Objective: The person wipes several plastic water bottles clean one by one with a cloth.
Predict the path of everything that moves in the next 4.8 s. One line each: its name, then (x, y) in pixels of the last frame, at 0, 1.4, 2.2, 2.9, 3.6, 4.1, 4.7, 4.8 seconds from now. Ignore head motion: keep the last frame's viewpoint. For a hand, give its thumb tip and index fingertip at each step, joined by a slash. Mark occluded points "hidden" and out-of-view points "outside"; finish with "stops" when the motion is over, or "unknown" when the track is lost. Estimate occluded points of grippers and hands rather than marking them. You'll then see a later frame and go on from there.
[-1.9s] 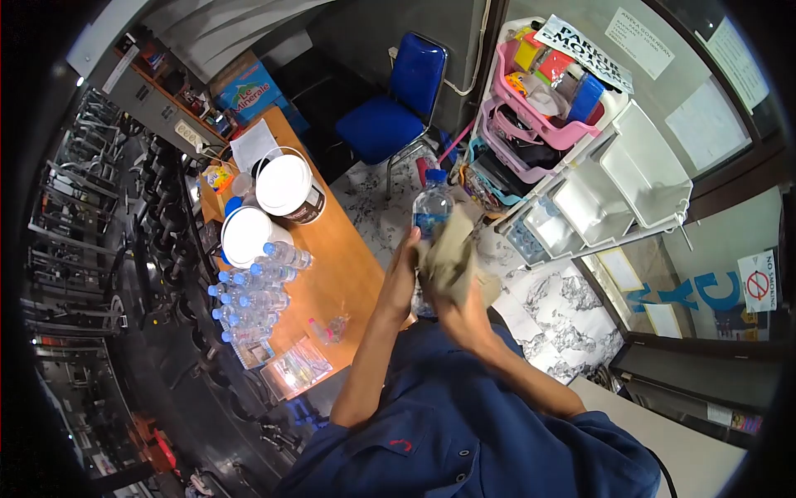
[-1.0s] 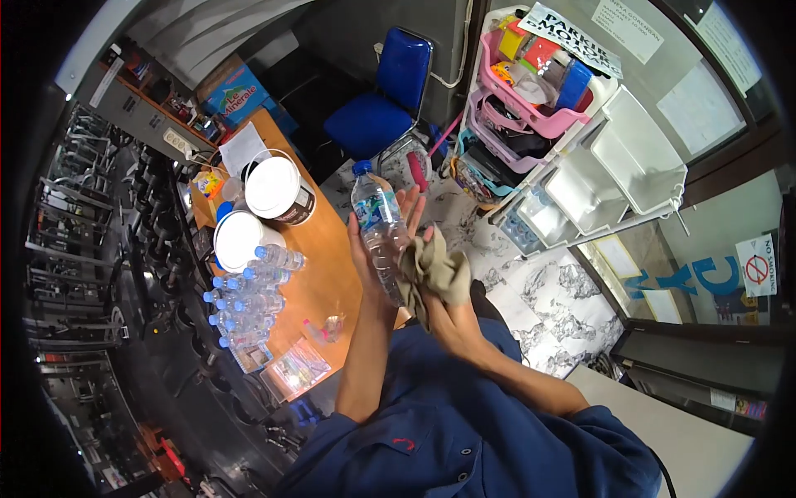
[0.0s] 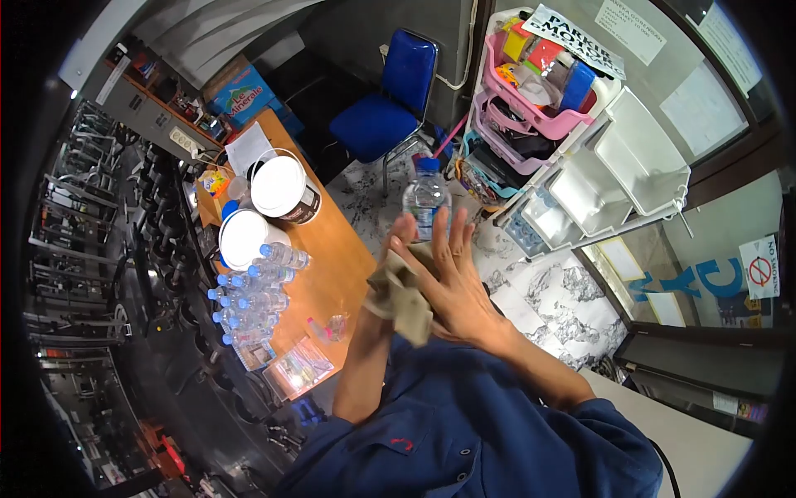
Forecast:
beige cloth: (402, 294) (447, 287) (455, 251) (539, 286) (539, 253) (545, 243) (545, 238) (546, 232)
water bottle with dark blue cap: (427, 214) (394, 212) (453, 282) (503, 257) (546, 241) hidden hidden hidden
left hand: (394, 221)/(436, 222) (418, 207)/(378, 191) (464, 300)/(451, 263) (522, 267)/(508, 245) (535, 266)/(528, 240) (466, 288)/(463, 287) (476, 286)/(475, 287) (478, 287)/(476, 287)
right hand: (414, 296)/(401, 243) (460, 251)/(441, 246) (476, 220)/(474, 246) (524, 289)/(534, 258) (539, 240)/(551, 236) (559, 213)/(568, 217) (561, 215)/(568, 219) (555, 217)/(559, 220)

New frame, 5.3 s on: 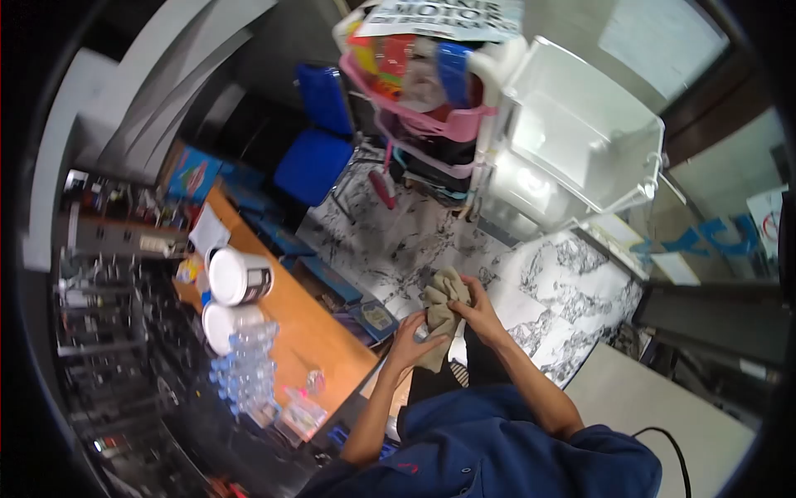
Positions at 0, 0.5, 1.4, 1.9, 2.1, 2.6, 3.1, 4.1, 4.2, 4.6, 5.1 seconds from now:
beige cloth: (442, 309) (365, 333) (312, 301) (332, 326) (300, 336) (229, 343) (256, 315) (404, 333) (398, 340) (469, 364) (498, 355)
water bottle with light blue cap: (255, 334) (255, 334) (255, 334) (258, 330) (261, 333) (305, 361) (335, 312) (447, 343) (449, 340) (438, 302) (444, 355)
left hand: (443, 337)/(429, 309) (381, 354)/(374, 344) (287, 355)/(280, 349) (236, 337)/(228, 338) (243, 341)/(235, 340) (226, 384)/(217, 367) (324, 373)/(280, 346) (422, 433)/(432, 402) (435, 427)/(432, 392) (453, 391)/(420, 356) (461, 409)/(424, 372)
right hand: (452, 305)/(457, 281) (406, 330)/(396, 334) (311, 275)/(302, 278) (331, 293)/(320, 301) (298, 304)/(289, 316) (251, 391)/(237, 351) (248, 329)/(258, 306) (467, 321)/(423, 313) (477, 325)/(429, 317) (444, 409)/(445, 368) (410, 384)/(433, 363)

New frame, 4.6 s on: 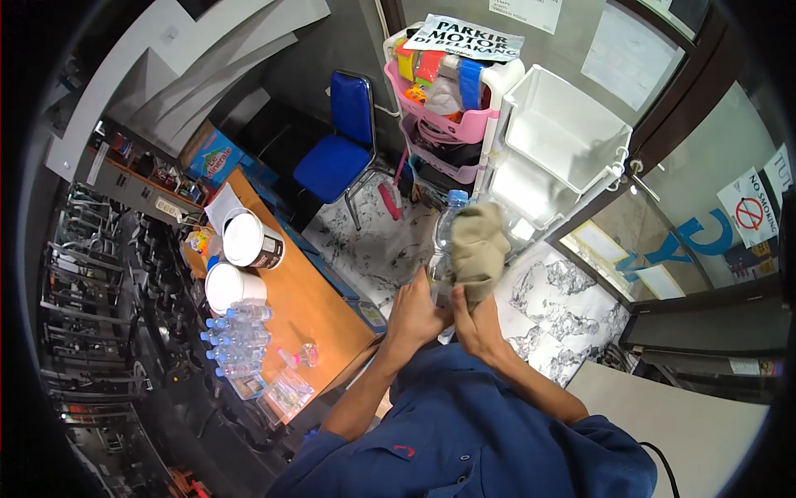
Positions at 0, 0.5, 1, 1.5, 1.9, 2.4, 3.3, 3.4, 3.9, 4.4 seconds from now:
beige cloth: (478, 249) (500, 235) (520, 245) (495, 266) (428, 270) (466, 321) (426, 377) (439, 385) (457, 355) (506, 303)
water bottle with light blue cap: (445, 249) (449, 298) (421, 255) (451, 282) (468, 284) (416, 292) (435, 340) (429, 320) (438, 308) (461, 287)
left hand: (460, 298)/(433, 268) (469, 309)/(438, 276) (431, 287)/(435, 275) (449, 318)/(467, 303) (449, 333)/(419, 340) (428, 278)/(437, 271) (411, 277)/(425, 281) (381, 239)/(393, 248) (455, 292)/(459, 287) (482, 284)/(480, 281)
right hand: (458, 282)/(456, 266) (432, 256)/(449, 250) (573, 224)/(520, 203) (530, 257)/(476, 247) (456, 285)/(460, 269) (418, 369)/(427, 337) (460, 299)/(427, 298) (455, 307)/(426, 298) (461, 301)/(438, 305) (479, 304)/(484, 302)

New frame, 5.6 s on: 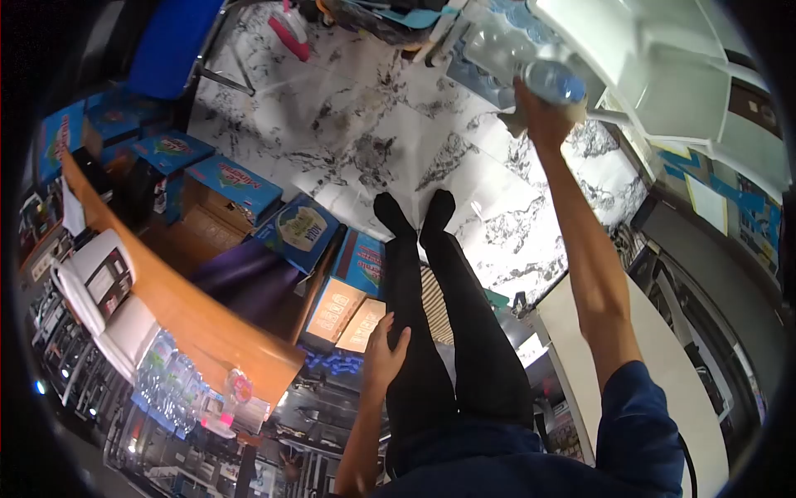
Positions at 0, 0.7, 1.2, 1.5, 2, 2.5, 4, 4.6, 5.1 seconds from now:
beige cloth: (515, 121) (539, 77) (550, 81) (511, 153) (286, 497) (169, 496) hidden hidden hidden
water bottle with light blue cap: (149, 385) (149, 385) (149, 385) (149, 385) (149, 385) (145, 387) outside outside outside
left hand: (407, 331)/(391, 314) (419, 319)/(399, 289) (421, 329)/(401, 298) (417, 348)/(401, 329) (280, 485)/(281, 481) (137, 431)/(133, 429) unknown
right hand: (516, 79)/(549, 76) (547, 50)/(559, 58) (556, 53)/(553, 53) (503, 153)/(501, 153) outside outside/(177, 492) unknown

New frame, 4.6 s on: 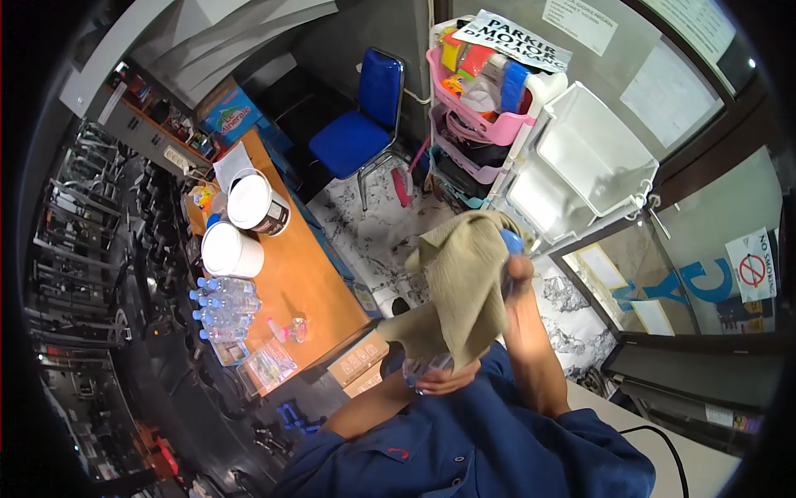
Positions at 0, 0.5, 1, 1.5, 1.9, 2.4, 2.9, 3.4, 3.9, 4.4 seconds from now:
beige cloth: (458, 280) (525, 238) (473, 230) (496, 259) (507, 253) (447, 271) (476, 294) (469, 267) (467, 269) (439, 296)
water bottle with light blue cap: (458, 321) (477, 270) (468, 287) (457, 306) (459, 280) (474, 317) (450, 298) (447, 261) (451, 254) (436, 231)
left hand: (430, 318)/(462, 363) (483, 322)/(465, 273) (464, 302)/(458, 279) (473, 328)/(455, 267) (462, 334)/(466, 287) (446, 337)/(498, 336) (452, 322)/(458, 311) (426, 283)/(445, 273) (438, 280)/(438, 260) (406, 273)/(444, 260)
right hand: (515, 263)/(472, 223) (512, 250)/(489, 260) (454, 288)/(466, 241) (473, 310)/(479, 273) (532, 281)/(519, 260) (533, 261)/(468, 243) (487, 255)/(458, 264) (481, 311)/(480, 254) (498, 261)/(490, 251) (459, 305)/(475, 247)

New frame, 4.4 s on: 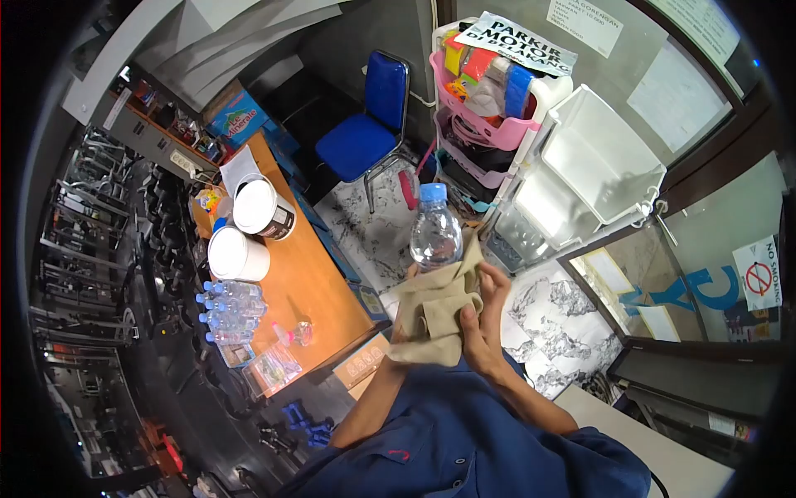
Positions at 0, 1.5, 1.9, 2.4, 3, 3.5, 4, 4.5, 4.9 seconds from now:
beige cloth: (435, 311) (444, 370) (454, 331) (480, 294) (500, 256) (508, 240) (512, 230) stops
water bottle with light blue cap: (435, 243) (406, 307) (422, 309) (475, 326) (498, 279) (517, 234) (521, 209) (518, 211) hidden
left hand: (404, 285)/(444, 271) (350, 232)/(353, 251) (435, 292)/(426, 294) (495, 317)/(486, 317) (536, 310)/(531, 272) (429, 350)/(416, 333) (433, 340)/(411, 327) (433, 342)/(410, 329) (433, 352)/(410, 339)
right hand: (454, 321)/(473, 261) (475, 328)/(436, 330) (466, 293)/(448, 291) (467, 323)/(483, 304) (493, 280)/(497, 267) (511, 239)/(521, 225) (503, 213)/(515, 218) (504, 215)/(517, 217) (505, 224)/(514, 225)

